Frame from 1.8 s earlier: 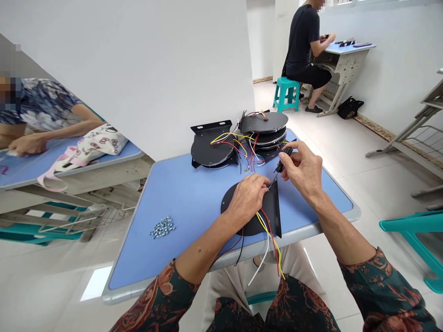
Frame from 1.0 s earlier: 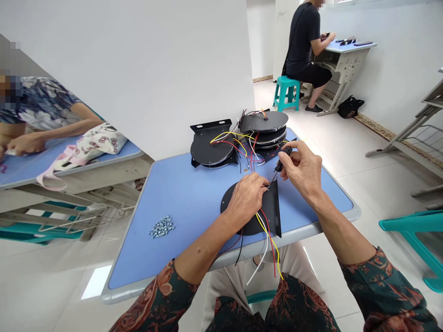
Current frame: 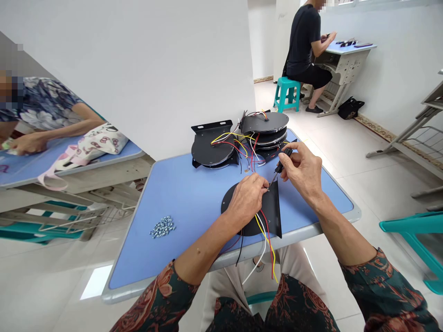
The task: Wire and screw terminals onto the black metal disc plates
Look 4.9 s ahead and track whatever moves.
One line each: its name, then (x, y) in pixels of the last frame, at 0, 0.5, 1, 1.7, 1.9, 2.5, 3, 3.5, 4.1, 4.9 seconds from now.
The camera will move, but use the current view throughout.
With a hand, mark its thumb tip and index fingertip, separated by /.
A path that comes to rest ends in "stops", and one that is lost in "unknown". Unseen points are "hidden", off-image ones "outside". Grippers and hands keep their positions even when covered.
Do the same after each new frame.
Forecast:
left hand: (263, 187)/(267, 189) (263, 187)/(266, 187) (264, 187)/(269, 179) (263, 188)/(269, 179) (264, 188)/(269, 179) (264, 187)/(269, 180) (264, 187)/(269, 182) (263, 186)/(269, 179) (265, 187)/(269, 185) (265, 188)/(270, 183)
right hand: (277, 151)/(282, 152) (282, 148)/(287, 150) (280, 149)/(286, 150) (279, 151)/(285, 150) (279, 152)/(284, 151) (277, 156)/(282, 152) (277, 157)/(281, 152) (276, 157)/(280, 153) (276, 157)/(280, 153) (273, 160)/(277, 155)

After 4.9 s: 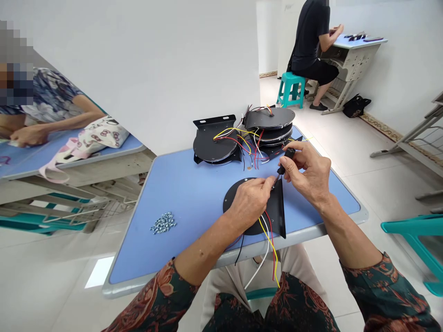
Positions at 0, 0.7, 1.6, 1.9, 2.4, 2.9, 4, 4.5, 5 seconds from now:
right hand: (280, 157)/(283, 152) (279, 157)/(283, 152) (279, 158)/(282, 153) (279, 158)/(282, 153) (276, 160)/(279, 156) (283, 159)/(271, 148) (273, 165)/(278, 161) (275, 167)/(273, 161) (272, 169)/(278, 164)

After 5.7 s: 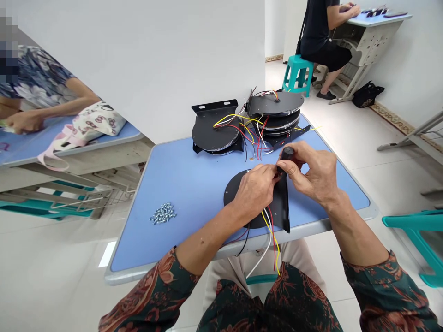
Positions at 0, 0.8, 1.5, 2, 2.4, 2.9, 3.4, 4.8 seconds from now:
right hand: (275, 163)/(281, 159) (281, 159)/(285, 155) (271, 149)/(272, 152) (278, 152)/(271, 154) (282, 147)/(271, 145) (283, 147)/(274, 151) (284, 148)/(272, 152) (275, 154)/(271, 152)

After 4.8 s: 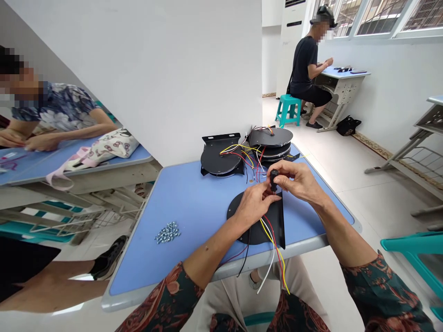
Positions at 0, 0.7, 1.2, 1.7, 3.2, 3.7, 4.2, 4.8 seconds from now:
black-handled screwdriver: (273, 182) (272, 180) (271, 181) (270, 181) (281, 173) stops
left hand: (275, 197)/(274, 196) (271, 193)/(273, 192) (271, 192)/(271, 196) (270, 192)/(272, 195) (171, 238)/(176, 230) (170, 239)/(178, 236) (176, 235)/(182, 234) (267, 220)/(271, 222)
right hand: (271, 178)/(268, 176) (263, 178)/(267, 177) (269, 176)/(265, 175) (266, 181)/(262, 176) (280, 168)/(279, 159) (281, 167)/(280, 163) stops

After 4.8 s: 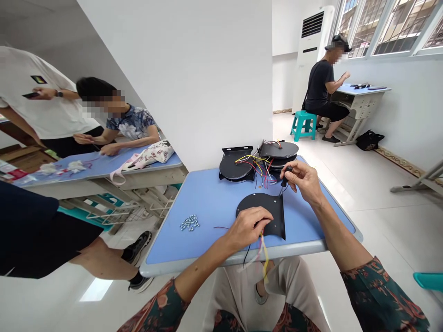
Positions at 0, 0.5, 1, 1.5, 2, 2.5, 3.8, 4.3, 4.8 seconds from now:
black-handled screwdriver: (285, 180) (285, 182) (285, 181) (285, 181) (285, 182) (286, 181) (286, 181) (286, 181) (280, 195)
right hand: (284, 172)/(284, 171) (283, 173)/(285, 172) (284, 172)/(285, 171) (284, 173)/(285, 171) (283, 173)/(284, 171) (283, 173)/(284, 172) (284, 173)/(285, 172) (286, 173)/(286, 171) (280, 192)/(277, 188)

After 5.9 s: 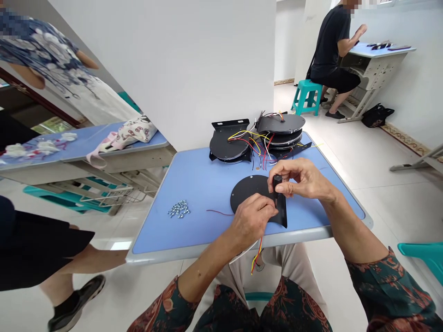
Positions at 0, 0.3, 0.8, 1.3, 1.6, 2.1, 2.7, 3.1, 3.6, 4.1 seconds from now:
left hand: (275, 209)/(276, 216) (275, 210)/(276, 215) (275, 210)/(277, 213) (274, 210)/(277, 211) (274, 210)/(277, 210) (274, 210)/(276, 206) (273, 210)/(276, 206) (273, 210)/(276, 205) (274, 206)/(276, 208) (279, 206)/(274, 208)

